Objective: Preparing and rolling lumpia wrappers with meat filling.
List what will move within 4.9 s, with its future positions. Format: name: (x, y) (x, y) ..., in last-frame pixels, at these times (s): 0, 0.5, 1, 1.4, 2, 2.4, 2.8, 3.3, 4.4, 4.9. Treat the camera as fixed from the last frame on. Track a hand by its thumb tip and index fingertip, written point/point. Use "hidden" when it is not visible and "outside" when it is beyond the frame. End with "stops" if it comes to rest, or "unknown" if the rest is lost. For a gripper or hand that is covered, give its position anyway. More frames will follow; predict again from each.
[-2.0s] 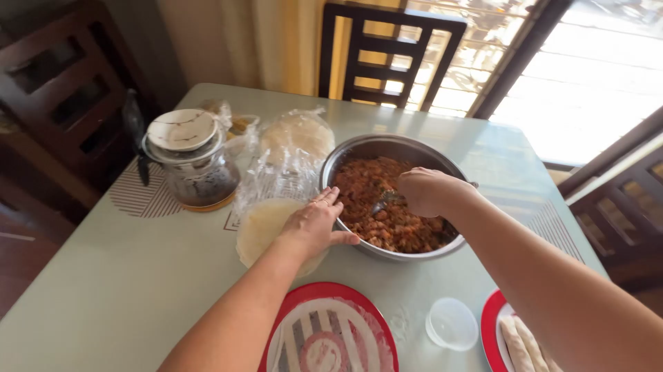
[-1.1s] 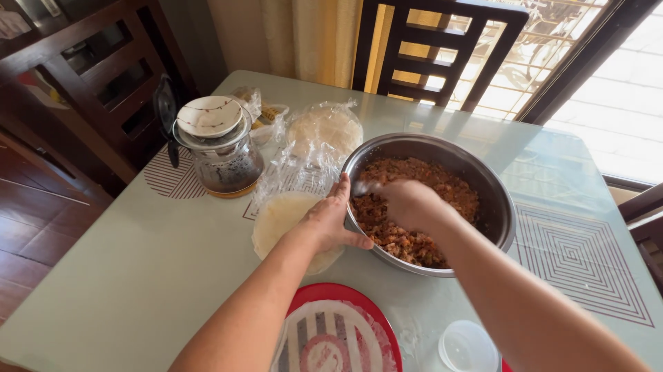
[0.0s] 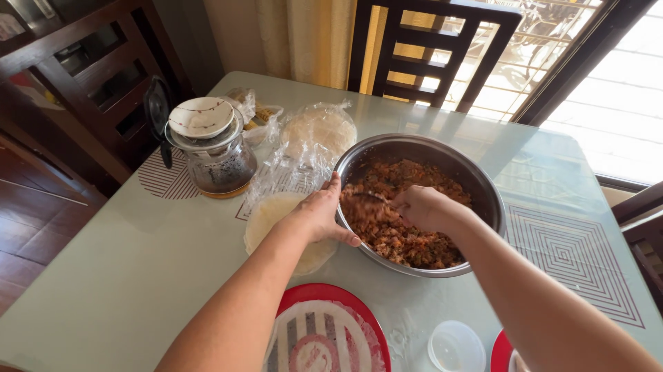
metal spoon: (381, 199) (401, 206) (405, 217) (454, 188) (416, 239) (429, 197) (410, 231) (424, 213) (376, 358) outside
spoonful of meat filling: hidden hidden hidden hidden hidden hidden (372, 228) (384, 196) (336, 342) (332, 366)
left hand: (355, 248)/(330, 169) (356, 249)/(330, 169) (356, 247)/(331, 169) (356, 250)/(330, 170) (352, 249)/(330, 169) (353, 249)/(330, 168) (351, 248)/(328, 169) (353, 246)/(329, 166) (295, 343)/(322, 275) outside/(321, 306)
right hand: (407, 210)/(393, 205) (434, 213)/(424, 214) (424, 228)/(416, 226) (471, 201)/(463, 200) (443, 243)/(437, 243) (467, 203)/(451, 197) (433, 239)/(420, 229) (447, 233)/(436, 219) outside/(390, 361) outside

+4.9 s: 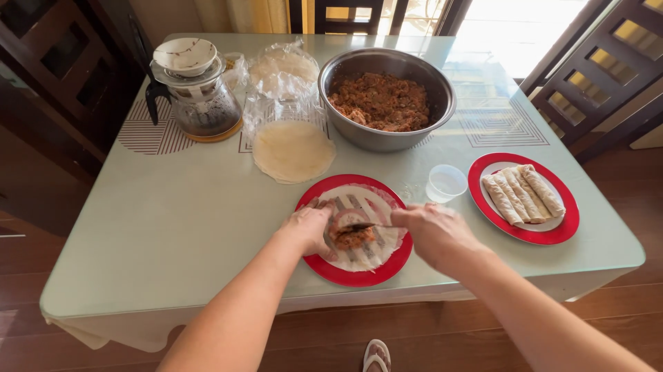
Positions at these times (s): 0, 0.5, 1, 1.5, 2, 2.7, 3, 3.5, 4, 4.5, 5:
metal spoon: (375, 225) (386, 227) (362, 230) (370, 236) (399, 234) (373, 245) (391, 229) (386, 223) (380, 225) (394, 215) (391, 235)
left hand: (330, 264)/(330, 202) (333, 266)/(327, 199) (337, 267)/(317, 191) (335, 270)/(312, 193) stops
right hand: (427, 221)/(395, 221) (444, 229)/(410, 221) (406, 242)/(376, 230) (418, 251)/(390, 236) (445, 245)/(413, 231) (426, 256)/(386, 241) (436, 239)/(406, 227) (427, 237)/(403, 224) (423, 239)/(398, 227) (433, 229)/(410, 219) (417, 245)/(408, 246)

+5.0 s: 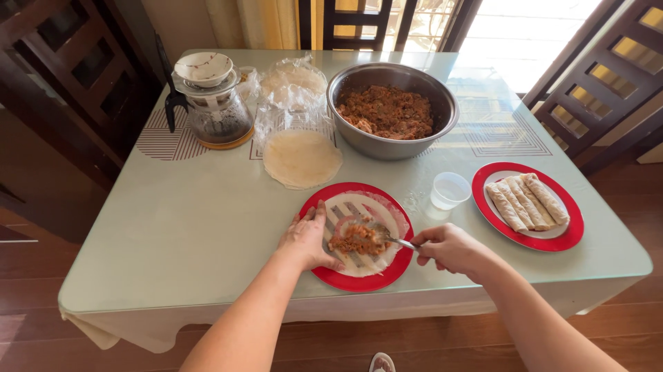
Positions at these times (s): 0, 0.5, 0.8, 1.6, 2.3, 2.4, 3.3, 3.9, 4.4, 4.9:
metal spoon: (396, 240) (407, 211) (409, 208) (413, 120) (426, 145) stops
spoonful of meat filling: (358, 242) (366, 215) (366, 215) (366, 215) (366, 215) (366, 215) (352, 233) (356, 235) (350, 235) (359, 235)
left hand: (340, 274)/(318, 199) (344, 261)/(320, 191) (346, 253)/(322, 186) (348, 248)/(324, 184) (336, 266)/(321, 196) (335, 266)/(321, 198) (346, 255)/(349, 207) (355, 251)/(362, 212) (348, 268)/(357, 215) (347, 274)/(363, 221)
right hand: (422, 250)/(412, 251) (435, 225)/(424, 225) (438, 221)/(423, 216) (447, 145)/(428, 130) (384, 212)/(376, 208) (371, 251)/(352, 224) (373, 242)/(368, 220) (369, 253)/(362, 227) (376, 265)/(366, 251) (382, 270)/(364, 254)

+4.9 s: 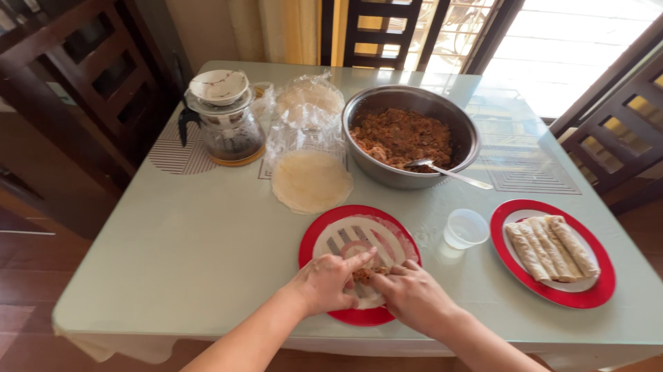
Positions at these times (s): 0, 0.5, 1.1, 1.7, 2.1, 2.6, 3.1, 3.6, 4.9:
thin lumpia wrapper: (363, 261) (369, 252) (376, 233) (366, 230) (372, 234) (368, 251) (374, 261) (368, 268) (364, 259)
left hand: (353, 304)/(374, 247) (349, 288)/(376, 249) (342, 226)/(354, 194) (327, 251)/(334, 203) (350, 243)/(354, 233) (349, 245)/(355, 242) (353, 280)/(357, 267) (357, 293)/(363, 272) (337, 254)/(320, 236)
right hand: (391, 301)/(373, 283) (389, 277)/(386, 268) (377, 272)/(362, 252) (365, 259)/(348, 245) (353, 264)/(342, 254) (377, 263)/(370, 247) (389, 287)/(382, 272) (376, 291)/(379, 272) (385, 263)/(402, 241)

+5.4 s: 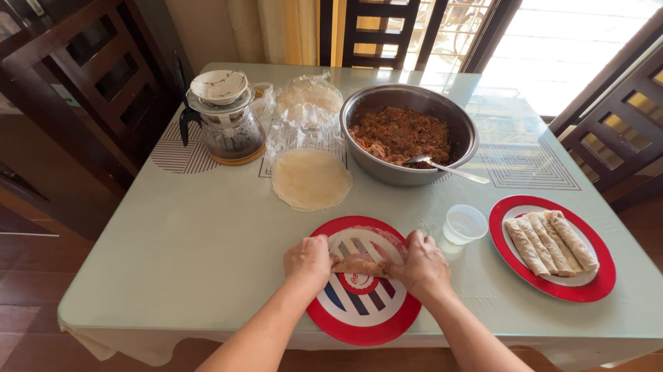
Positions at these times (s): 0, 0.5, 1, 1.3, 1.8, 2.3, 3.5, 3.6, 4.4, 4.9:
thin lumpia wrapper: (359, 262) (364, 269) (367, 269) (366, 269) (370, 252) (371, 246) (362, 280) (364, 281) (357, 279) (359, 274)
left hand: (335, 258)/(324, 253) (340, 267)/(326, 261) (338, 268)/(333, 261) (338, 267)/(335, 262) (344, 239)/(340, 237) (347, 235)/(339, 232) (323, 278)/(320, 273) (318, 277)/(318, 268) (333, 291)/(340, 286) (333, 285)/(343, 277)
right hand: (380, 268)/(408, 250) (407, 257)/(419, 251) (408, 263)/(418, 263) (401, 260)/(416, 266) (406, 248)/(404, 248) (408, 243)/(406, 239) (401, 285)/(403, 283) (401, 285)/(405, 283) (381, 289)/(373, 279) (385, 294)/(377, 278)

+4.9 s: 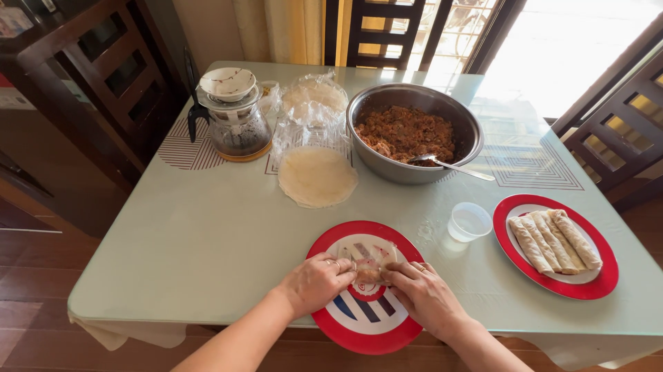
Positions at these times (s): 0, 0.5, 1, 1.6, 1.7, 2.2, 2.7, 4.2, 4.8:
thin lumpia wrapper: (369, 272) (370, 267) (366, 263) (369, 258) stops
left hand: (343, 282)/(353, 274) (346, 275)/(355, 267) (348, 255)/(342, 252) (359, 272)/(364, 254) (361, 274)/(364, 255) (355, 286)/(357, 274) (359, 285)/(361, 264) (356, 283)/(364, 265) (342, 262)/(351, 254)
right hand: (395, 291)/(387, 276) (391, 282)/(383, 267) (391, 266)/(388, 260) (446, 219)/(458, 213) (448, 216)/(458, 218) (357, 261)/(349, 252) (412, 226)/(417, 214) (384, 284)/(385, 256) (392, 269)/(387, 252)

